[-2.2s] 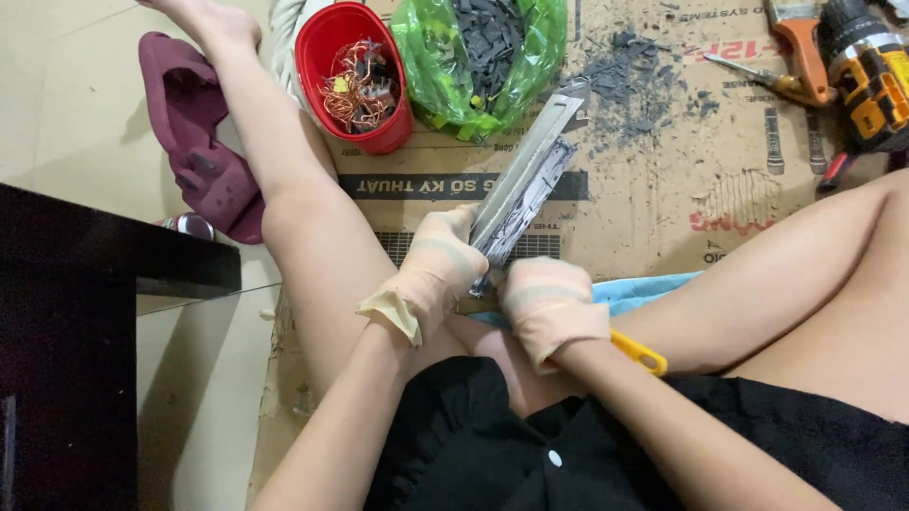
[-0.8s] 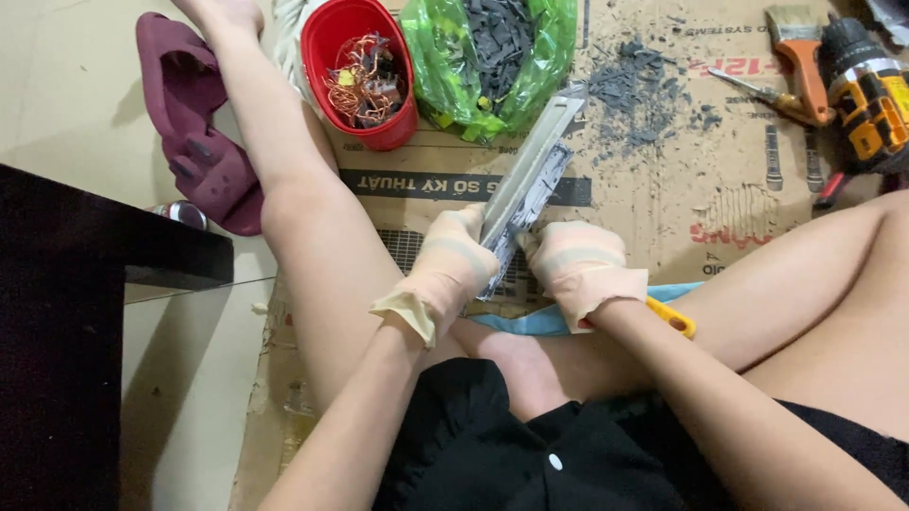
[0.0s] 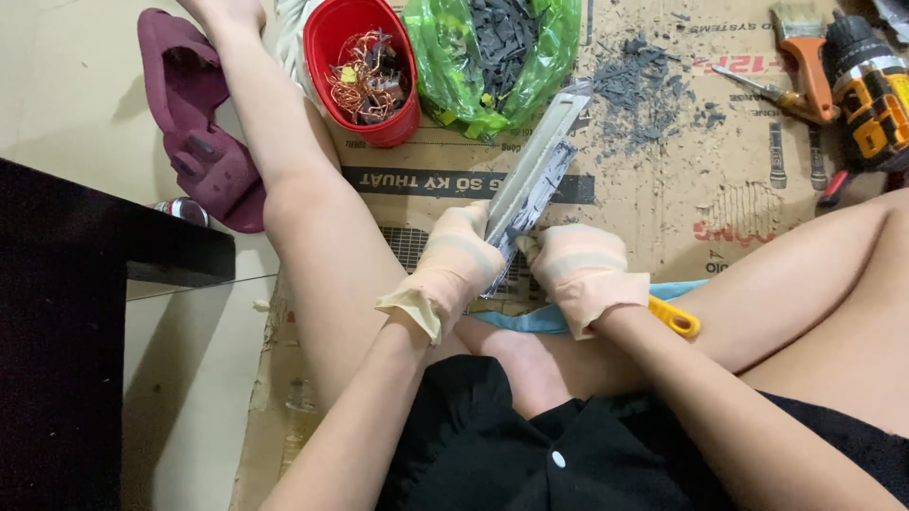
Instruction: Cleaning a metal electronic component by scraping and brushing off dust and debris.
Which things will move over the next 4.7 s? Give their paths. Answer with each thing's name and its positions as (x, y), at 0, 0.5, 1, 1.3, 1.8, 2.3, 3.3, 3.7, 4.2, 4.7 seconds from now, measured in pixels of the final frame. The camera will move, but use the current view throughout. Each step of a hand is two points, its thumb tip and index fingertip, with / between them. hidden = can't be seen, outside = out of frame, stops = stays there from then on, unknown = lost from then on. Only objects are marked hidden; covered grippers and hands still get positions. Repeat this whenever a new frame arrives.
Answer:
left hand: (487, 254)/(505, 199) (487, 254)/(497, 193) (477, 255)/(492, 194) (477, 255)/(491, 199) (455, 240)/(457, 203) (457, 237)/(455, 202) (459, 236)/(456, 206) (459, 236)/(456, 208) (462, 239)/(461, 212) (461, 236)/(459, 215)
right hand: (529, 253)/(543, 261) (526, 256)/(542, 265) (516, 272)/(532, 279) (528, 253)/(543, 264) (522, 252)/(538, 262) (525, 263)/(538, 264) (525, 255)/(537, 253) (524, 253)/(539, 257) (527, 251)/(545, 252) (522, 256)/(537, 259)

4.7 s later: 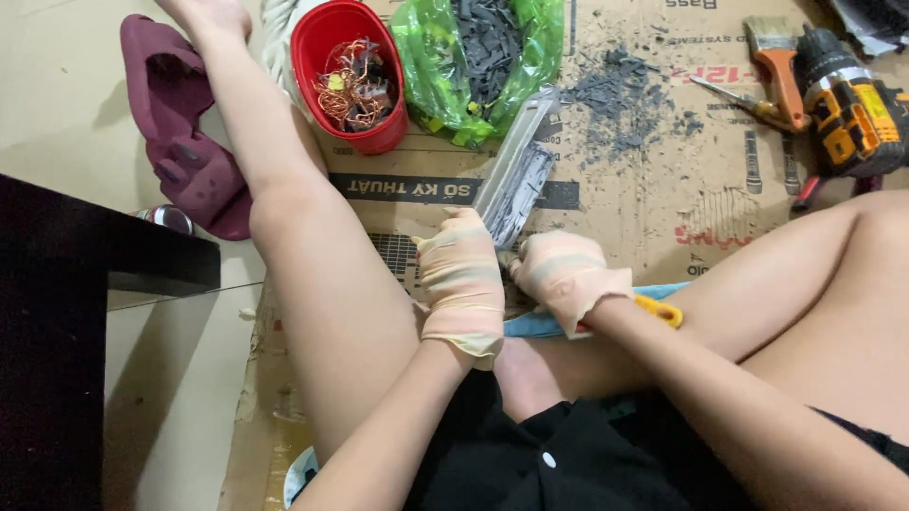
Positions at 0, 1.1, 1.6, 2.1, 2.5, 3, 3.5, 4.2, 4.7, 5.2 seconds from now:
gray metal casing: (514, 182) (505, 188) (506, 184) (508, 144) (514, 131) outside outside outside outside outside
yellow-handled knife: (648, 305) (649, 285) (659, 272) (691, 150) (797, 167) stops
orange-handled paintbrush: (777, 67) (777, 67) (777, 67) (777, 67) (827, 35) outside outside outside (535, 16) (539, 28)
left hand: (454, 239)/(452, 218) (436, 228)/(430, 208) (441, 230)/(437, 212) (459, 210)/(451, 198) (469, 193)/(464, 192) (471, 69)/(474, 71) (457, 3)/(447, 5) outside/(447, 5) (430, 5)/(467, 28) (436, 6)/(442, 1)
right hand: (515, 259)/(530, 262) (520, 232)/(538, 240) (522, 228)/(541, 240) (669, 145)/(693, 159) (803, 81)/(821, 93) outside outside outside (528, 29)/(518, 40) (532, 79)/(517, 78)

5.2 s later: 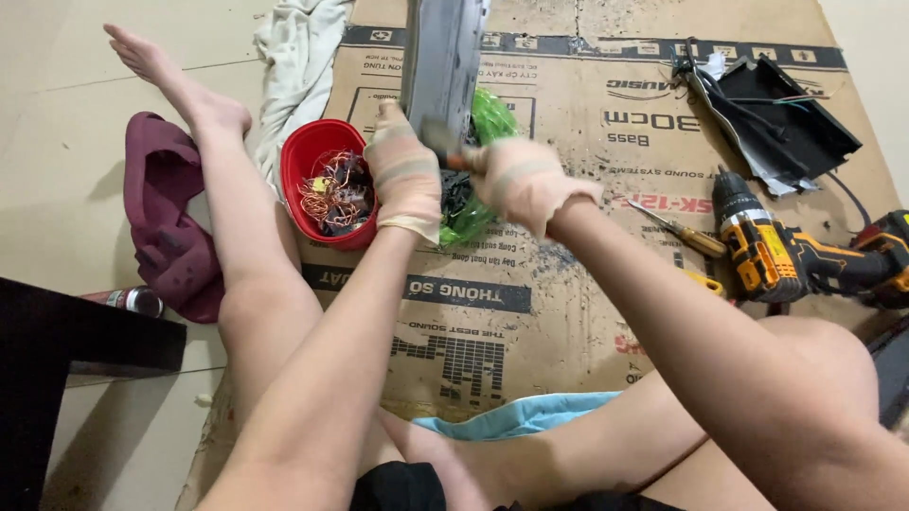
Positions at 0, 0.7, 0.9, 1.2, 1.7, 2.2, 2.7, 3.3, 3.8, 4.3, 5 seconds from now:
gray metal casing: (442, 60) (426, 78) (419, 74) (422, 75) (435, 87) (451, 158) (362, 101) (421, 158) (386, 136) (420, 142) (490, 316)
orange-handled paintbrush: (457, 153) (451, 198) (469, 164) (473, 175) (449, 200) (488, 112) (491, 189) (432, 113) (427, 219) (596, 127) (703, 205)
left hand: (396, 118)/(402, 115) (389, 127)/(399, 116) (372, 112)/(408, 128) (369, 122)/(404, 135) (362, 137)/(392, 146) (358, 187)/(385, 189) (352, 148)/(354, 156) (356, 160)/(388, 206) (365, 148)/(386, 187) (382, 145)/(376, 156) (458, 290)/(440, 296)
right hand: (470, 182)/(459, 179) (464, 209)/(447, 184) (469, 200)/(470, 180) (472, 208)/(464, 197) (459, 224)/(458, 210) (503, 161)/(525, 172) (503, 208)/(495, 194) (448, 141)/(445, 129) (462, 222)/(453, 223) (661, 218)/(667, 121) (585, 249)/(585, 236)

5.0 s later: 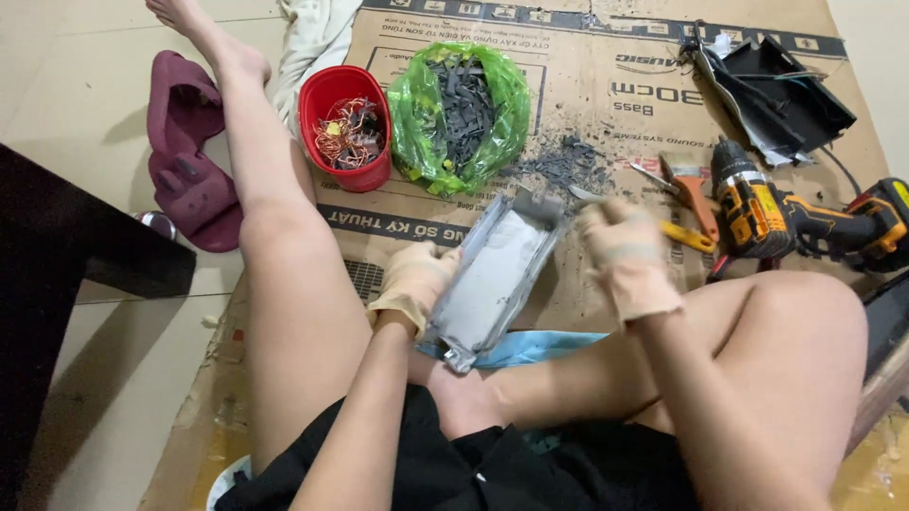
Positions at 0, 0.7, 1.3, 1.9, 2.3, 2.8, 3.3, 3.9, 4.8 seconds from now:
gray metal casing: (493, 277) (535, 235) (535, 235) (526, 251) (510, 254) (505, 258) (504, 258) (505, 248) (497, 221)
yellow-handled knife: (670, 230) (670, 230) (670, 230) (670, 230) (653, 206) (639, 211) (612, 232) (601, 226) (573, 253)
left hand: (464, 249)/(446, 258) (561, 245)/(535, 240) (583, 264)/(556, 251) (487, 249)/(491, 249) (455, 265)/(427, 253) (449, 262)/(444, 259) (448, 263)/(442, 260) (448, 252)/(445, 256) (445, 228)/(446, 231)
right hand: (585, 213)/(586, 203) (520, 262)/(513, 261) (525, 285)/(535, 270) (591, 240)/(594, 235) (685, 229)/(687, 233) (640, 226)/(652, 214) (697, 203)/(704, 212) (609, 235)/(619, 229) (579, 269)/(575, 248)

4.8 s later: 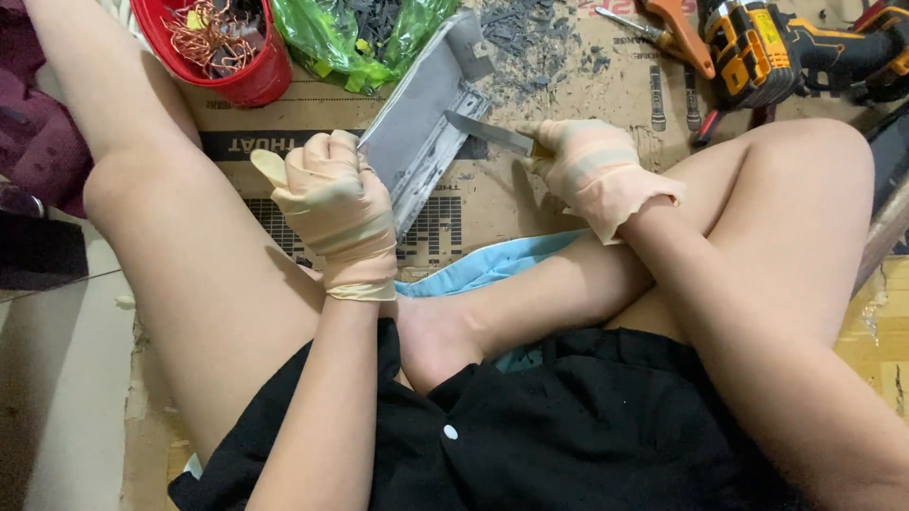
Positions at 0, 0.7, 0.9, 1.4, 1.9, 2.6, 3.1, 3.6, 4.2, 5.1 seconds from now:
gray metal casing: (423, 128) (416, 140) (415, 144) (436, 134) (432, 135) (433, 126) (433, 124) (433, 122) (433, 124) (440, 117)
yellow-handled knife: (531, 146) (523, 153) (525, 155) (524, 156) (506, 130) (498, 146) (493, 148) (492, 144) (484, 158) (489, 146)
left hand: (353, 149)/(355, 154) (361, 158)/(275, 138) (390, 209)/(281, 203) (375, 193)/(343, 181) (373, 203)/(356, 165) (367, 195)/(362, 172) (368, 191)/(361, 169) stops
right hand: (539, 171)/(531, 142) (538, 171)/(526, 152) (542, 169)/(528, 150) (539, 169)/(542, 152) (513, 134)/(518, 133) (494, 153)/(518, 154) (491, 156)/(512, 156) (488, 157)/(510, 152) (495, 161)/(509, 153) (499, 152)/(512, 145)

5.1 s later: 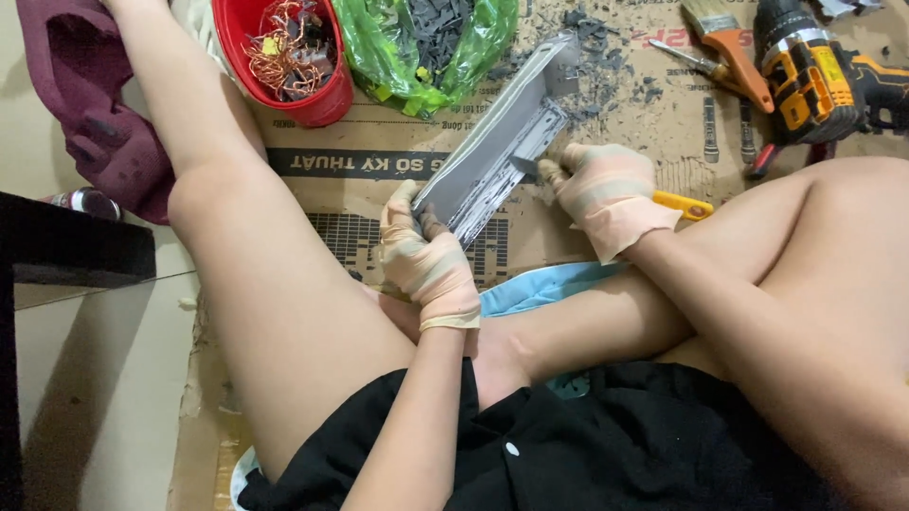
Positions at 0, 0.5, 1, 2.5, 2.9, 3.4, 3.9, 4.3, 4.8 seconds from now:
yellow-handled knife: (533, 168) (534, 168) (532, 170) (542, 149) (551, 148) (707, 184) (711, 181) (706, 188) (705, 178)
right hand: (545, 175)/(558, 168) (548, 177)/(559, 170) (550, 181)/(559, 172) (555, 166)/(565, 158) (564, 145)/(588, 162) (564, 134)/(601, 157) (563, 141)/(601, 161) (550, 142)/(588, 157) (566, 127)/(606, 157)

